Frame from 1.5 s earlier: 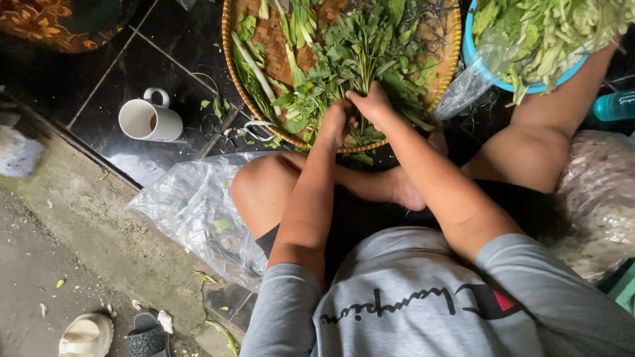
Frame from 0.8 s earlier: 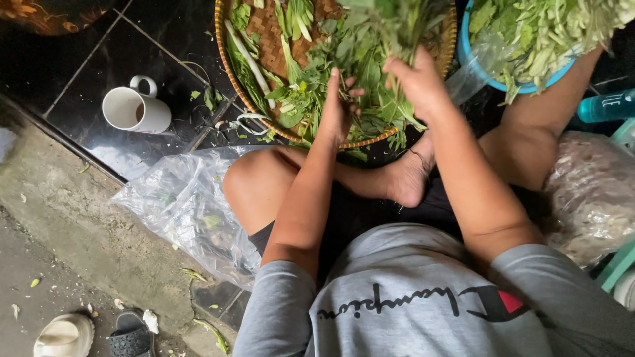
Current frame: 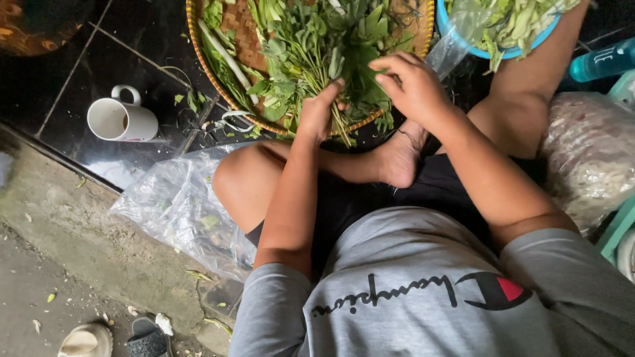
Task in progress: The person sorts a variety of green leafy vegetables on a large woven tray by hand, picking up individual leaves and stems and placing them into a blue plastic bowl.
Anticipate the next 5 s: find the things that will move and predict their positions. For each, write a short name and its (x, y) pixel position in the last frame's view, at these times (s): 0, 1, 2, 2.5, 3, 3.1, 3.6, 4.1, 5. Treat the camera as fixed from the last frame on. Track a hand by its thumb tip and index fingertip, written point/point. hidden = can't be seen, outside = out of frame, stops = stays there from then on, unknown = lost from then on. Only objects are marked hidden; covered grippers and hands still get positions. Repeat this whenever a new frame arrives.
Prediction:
bunch of thin-stemmed dark leafy greens: (313, 61) (250, 75) (170, 105) (298, 75) (254, 80) (251, 83) (250, 95) (254, 104) (294, 124)
left hand: (342, 83)/(345, 84) (272, 70)/(278, 62) (183, 87)/(189, 84) (319, 88)/(320, 100) (273, 80)/(272, 83) (268, 84)/(263, 92) (277, 105)/(282, 109) (281, 107)/(290, 108) (305, 184)/(248, 147)
right hand: (375, 81)/(367, 68) (350, 71)/(341, 61) (332, 111)/(344, 92) (323, 77)/(328, 75) (407, 142)/(417, 131) (410, 144)/(418, 141) (350, 139)/(343, 133) (337, 156)/(336, 149) (293, 140)/(285, 151)

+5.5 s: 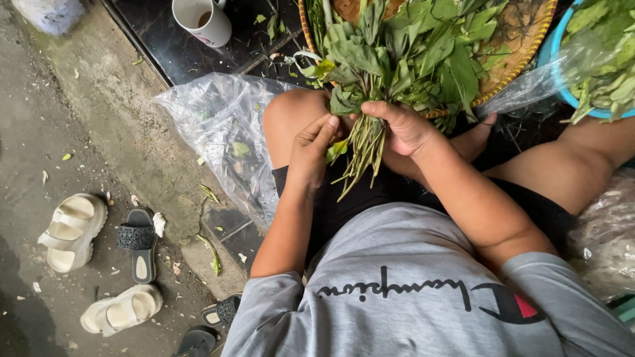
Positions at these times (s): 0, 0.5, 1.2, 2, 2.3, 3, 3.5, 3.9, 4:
bunch of thin-stemmed dark leafy greens: (370, 85) (317, 119) (324, 115) (327, 113) (323, 110) stops
left hand: (336, 116)/(341, 112) (317, 154)/(317, 150) (322, 141)/(324, 136) (331, 140)/(332, 133) (344, 139)/(335, 138) (339, 132)/(338, 140) (339, 141)/(337, 142) stops
right hand: (362, 111)/(351, 101) (306, 139)/(322, 147) (358, 135)/(353, 142) (356, 138)/(358, 133) (340, 143)/(350, 136) (341, 136)/(346, 128) (341, 133)/(337, 133) (339, 138)/(339, 136) (337, 137)/(341, 133)

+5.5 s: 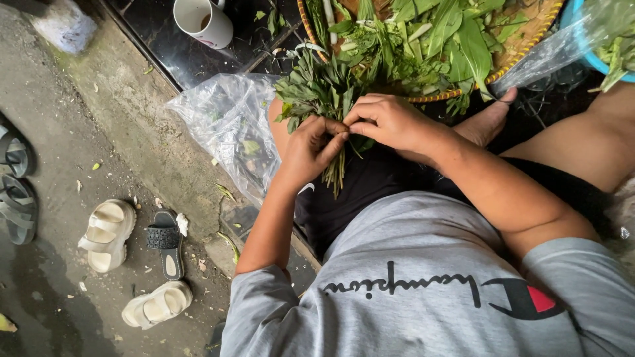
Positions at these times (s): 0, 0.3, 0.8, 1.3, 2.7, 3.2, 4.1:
bunch of thin-stemmed dark leafy greens: (325, 100) (327, 100) (326, 101) (323, 98) (325, 98) outside hidden
left hand: (347, 136)/(344, 132) (340, 129)/(338, 128) (340, 131)/(338, 128) (333, 136)/(326, 109) (332, 143)/(331, 122) (418, 102)/(418, 74) outside
right hand: (349, 128)/(350, 126) (357, 118)/(362, 118) (363, 133)/(367, 136) (338, 126)/(339, 123) (335, 125)/(346, 106) outside unknown

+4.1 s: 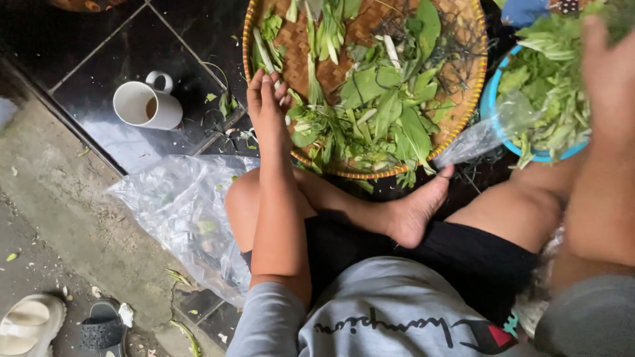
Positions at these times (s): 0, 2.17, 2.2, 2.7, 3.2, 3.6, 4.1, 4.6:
small narrow clear plastic bag: (314, 9) (314, 9) (314, 9) (314, 9) (314, 9) (343, 47) hidden hidden
left hand: (265, 80)/(262, 72) (276, 89)/(273, 80) (276, 89)/(273, 80) (281, 87)/(277, 78) (273, 86)/(265, 76) (266, 79)/(260, 71) (269, 73)/(265, 70) (271, 71)/(270, 67)

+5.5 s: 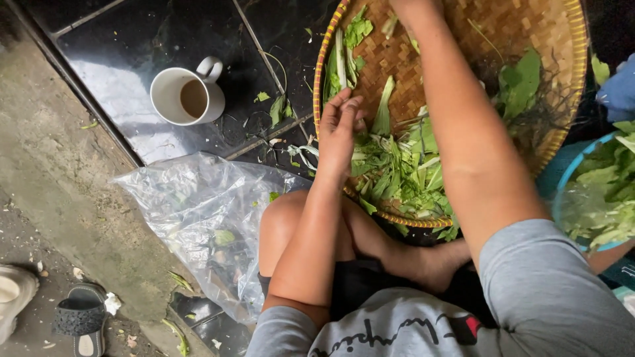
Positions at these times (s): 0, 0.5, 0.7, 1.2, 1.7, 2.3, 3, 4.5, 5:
bunch of broad-leaved bok choy: (392, 22) (399, 31) (397, 64) (371, 128) (393, 98) (533, 114) (468, 194) (548, 221) (538, 225)
long pale vegetable stalk: (341, 61) (341, 61) (341, 61) (341, 61) (346, 75) (432, 127) (403, 108) (530, 261) (530, 261)
small handful of wilted leafy stems: hidden hidden hidden hidden hidden (349, 100) (349, 100) (349, 100) (365, 83)
left hand: (353, 104)/(350, 91) (351, 101)/(349, 88) (347, 99)/(345, 87) (296, 100)/(283, 91) (362, 120)/(343, 103) (398, 157)/(397, 146) (398, 137)/(393, 118) (333, 108)/(327, 99) (347, 118)/(346, 93)
right hand: (382, 1)/outside (427, 47)/(423, 29) (432, 43)/(419, 27) (397, 115)/(383, 105) (430, 105)/(409, 86) (521, 133)/(550, 118) (465, 214)/(491, 199) (520, 223)/(516, 220) (508, 229)/(509, 222)

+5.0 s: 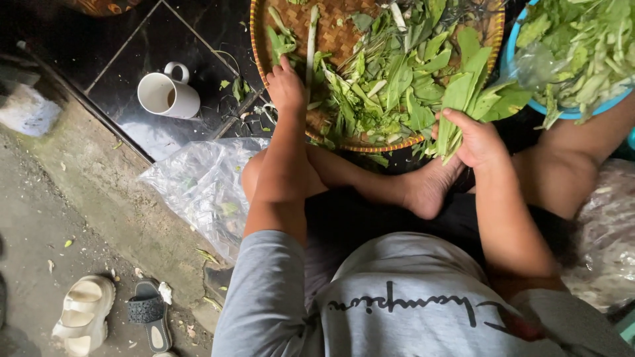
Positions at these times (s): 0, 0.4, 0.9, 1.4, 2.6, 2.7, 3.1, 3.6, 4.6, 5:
bunch of broad-leaved bok choy: (470, 97) (459, 93) (424, 72) (412, 85) (315, 86) (311, 84) (310, 83) (312, 82) (336, 89) (358, 104)
small handful of wilted leafy stems: (282, 42) (323, 55) (344, 95) (356, 100) hidden hidden hidden hidden hidden hidden
single bok choy sprig: hidden hidden hidden hidden (419, 45) (415, 49) (432, 65) (417, 77) (464, 66) (392, 123)
left hand: (294, 83)/(284, 62) (314, 66)/(315, 55) (350, 104)/(353, 86) (350, 94)/(355, 74) (329, 76)/(328, 81) (324, 76)/(325, 79) (324, 75)/(324, 77) (326, 75)/(327, 79) (351, 82)/(355, 83) (353, 88)/(373, 74)
right hand: (444, 112)/(445, 107) (432, 103)/(430, 102) (391, 79)/(391, 81) (385, 105)/(390, 108) (391, 72)/(422, 64) (394, 69)/(407, 62) (427, 63)/(447, 64) (414, 81)/(444, 88) (463, 81)/(460, 50) (371, 118)/(373, 102)

